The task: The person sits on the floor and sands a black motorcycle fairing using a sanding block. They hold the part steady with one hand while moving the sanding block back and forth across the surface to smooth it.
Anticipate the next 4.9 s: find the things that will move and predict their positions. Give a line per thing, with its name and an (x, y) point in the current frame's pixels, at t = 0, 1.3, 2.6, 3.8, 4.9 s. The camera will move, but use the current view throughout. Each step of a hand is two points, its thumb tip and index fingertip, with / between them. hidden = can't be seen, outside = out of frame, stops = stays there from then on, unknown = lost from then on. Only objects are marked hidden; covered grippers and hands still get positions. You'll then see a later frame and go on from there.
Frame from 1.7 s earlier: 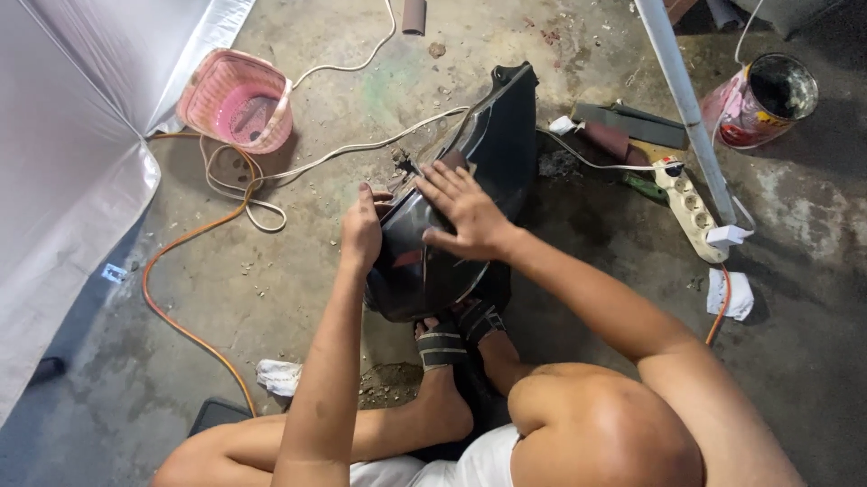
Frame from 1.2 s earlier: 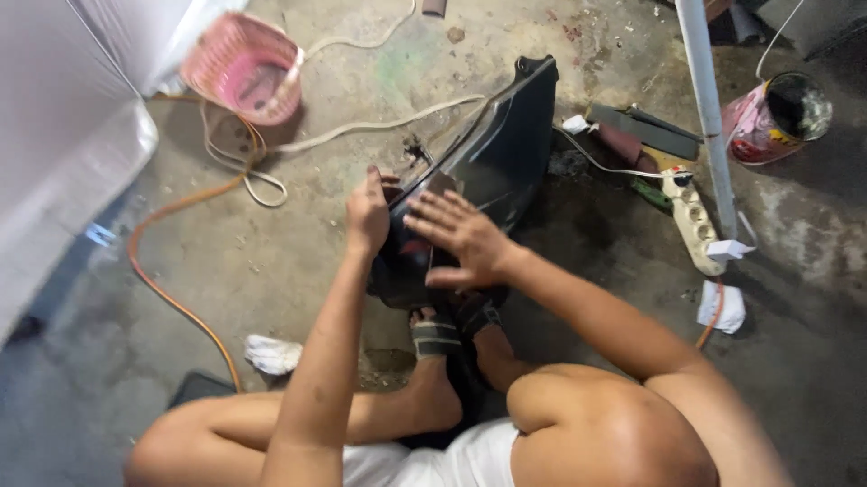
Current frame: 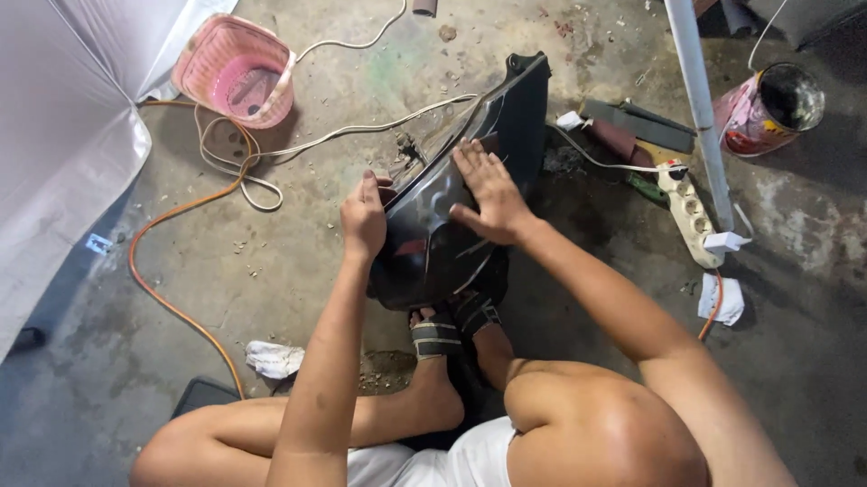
brown sanding block: (478, 156) (437, 195) (477, 148) (463, 183) (469, 171)
left hand: (369, 173)/(394, 182) (368, 173)/(395, 184) (370, 171)/(396, 182) (373, 174)/(397, 183) (386, 178)/(395, 187)
right hand: (444, 221)/(446, 159) (430, 268)/(413, 202) (440, 212)/(438, 154) (419, 238)/(433, 174) (420, 217)/(445, 162)

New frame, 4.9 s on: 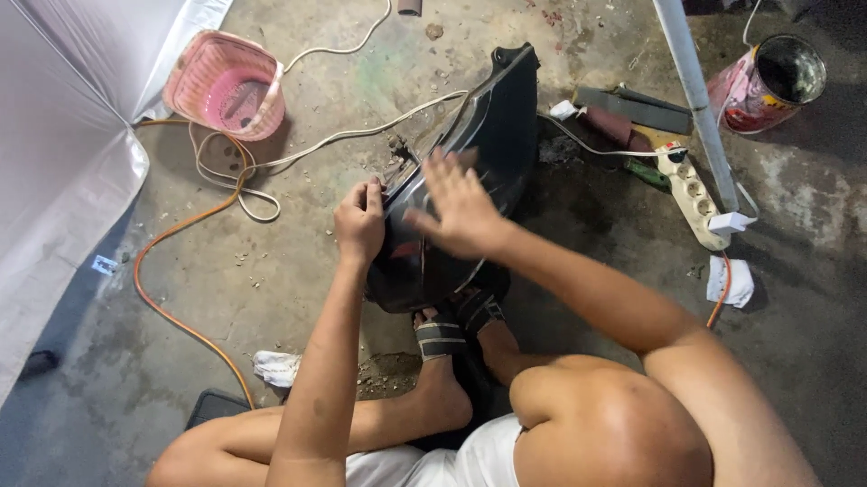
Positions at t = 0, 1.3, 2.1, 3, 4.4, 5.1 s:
brown sanding block: (455, 168) (435, 188) (442, 169) (455, 188) (451, 181) (442, 175)
right hand: (408, 218)/(432, 160) (391, 260)/(401, 189) (404, 233)/(412, 173) (403, 246)/(421, 183) (404, 242)/(419, 182) (414, 253)/(415, 184)

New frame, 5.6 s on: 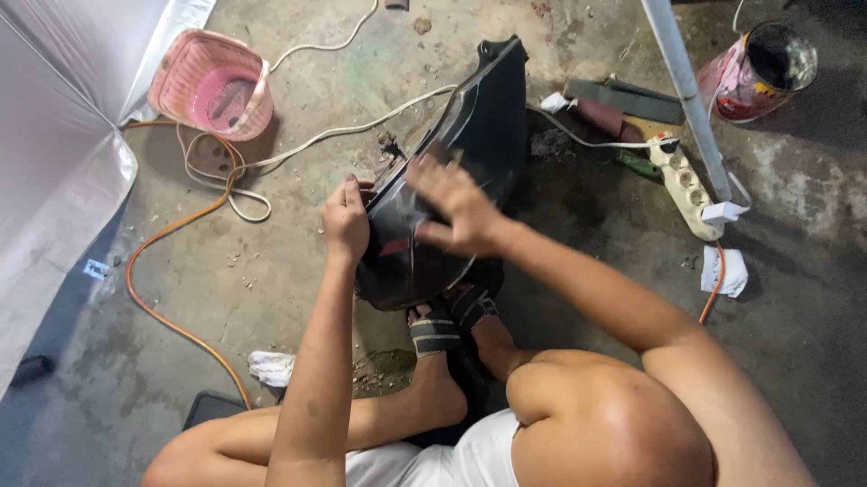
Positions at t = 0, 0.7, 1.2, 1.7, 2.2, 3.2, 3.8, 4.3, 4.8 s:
brown sanding block: (436, 169) (432, 165) (433, 168) (439, 164) (442, 161) (449, 150) (435, 154) (431, 170) (441, 160)
right hand: (416, 232)/(408, 172) (412, 234)/(403, 175) (408, 249)/(397, 184) (421, 227)/(406, 173) (419, 240)/(410, 172) (414, 222)/(411, 154) (428, 218)/(401, 174) (418, 243)/(396, 186) (435, 222)/(412, 172)

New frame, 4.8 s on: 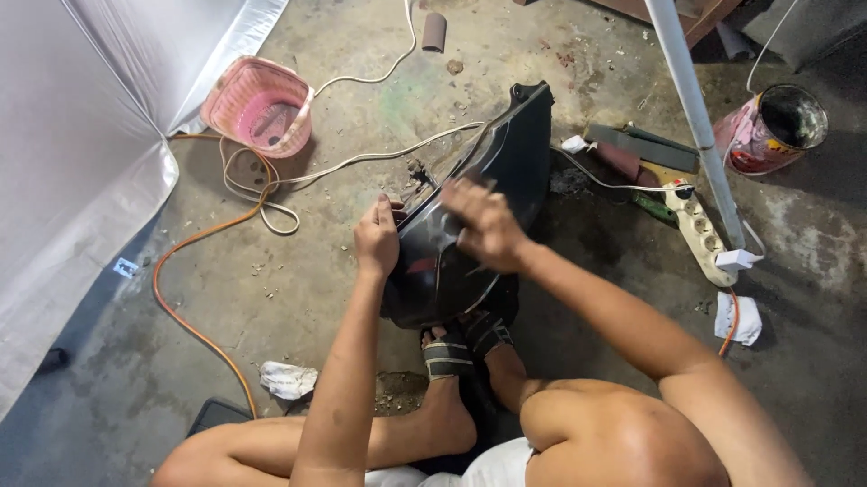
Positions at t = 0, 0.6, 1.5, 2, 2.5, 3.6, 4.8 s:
brown sanding block: (467, 191) (459, 210) (449, 205) (464, 185) (447, 209) (470, 188) (450, 206)
right hand: (458, 247)/(439, 199) (445, 275)/(434, 213) (433, 280)/(421, 220) (443, 247)/(432, 198) (434, 282)/(421, 222) (443, 248)/(438, 189) (433, 285)/(422, 220)

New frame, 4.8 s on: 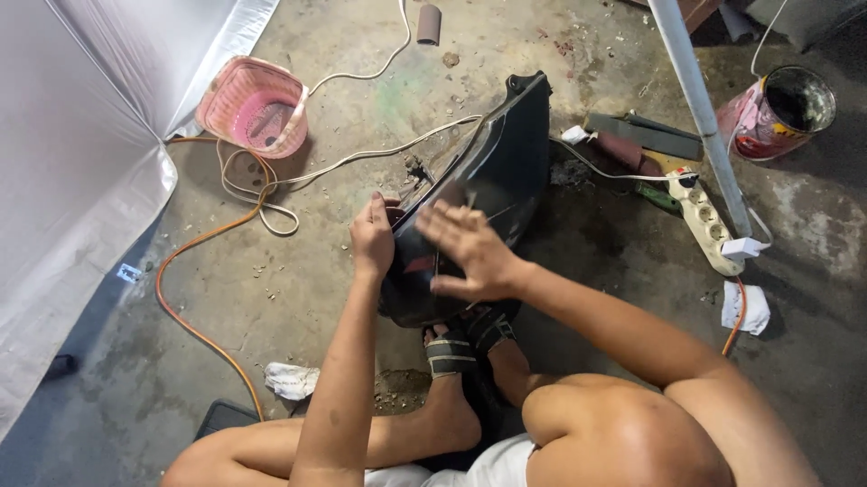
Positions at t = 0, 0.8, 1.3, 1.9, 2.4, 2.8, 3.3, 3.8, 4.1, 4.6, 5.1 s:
brown sanding block: (446, 204) (467, 189) (454, 207) (455, 210) (461, 188) (461, 195) (458, 192) (453, 198) (451, 195) (470, 183) (457, 197)
right hand: (430, 285)/(418, 219) (442, 264)/(436, 198) (433, 291)/(430, 215) (421, 286)/(428, 215) (425, 257)/(431, 196) (421, 268)/(427, 202) (429, 249)/(432, 191) (425, 266)/(422, 205) (428, 268)/(418, 207) (438, 242)/(436, 195) (432, 233)/(430, 200)

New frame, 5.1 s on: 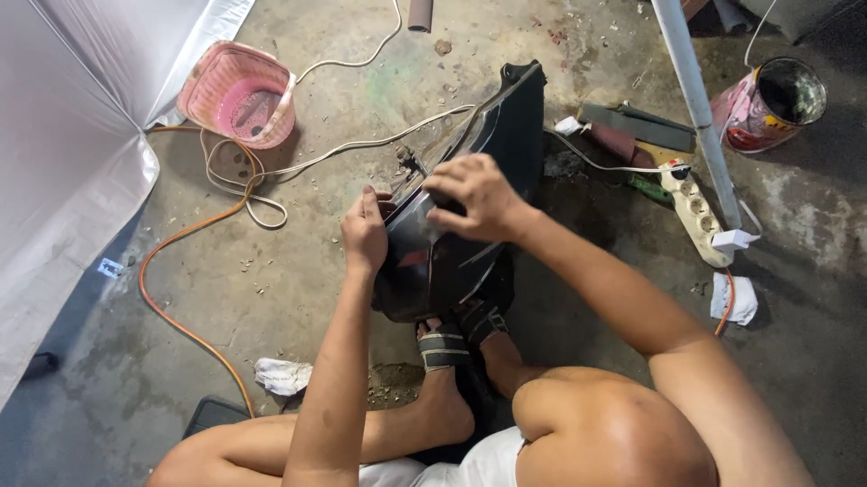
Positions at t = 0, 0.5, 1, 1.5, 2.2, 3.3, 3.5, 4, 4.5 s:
brown sanding block: (451, 187) (438, 194) (475, 157) (448, 178) (446, 183) (437, 205) (445, 192) (441, 196) (443, 199)
right hand: (425, 223)/(423, 189) (418, 244)/(412, 210) (451, 191)/(442, 174) (434, 204)/(426, 194) (437, 206)/(427, 196) (431, 263)/(415, 214) (432, 253)/(417, 205) (429, 245)/(411, 206) (428, 264)/(409, 217)

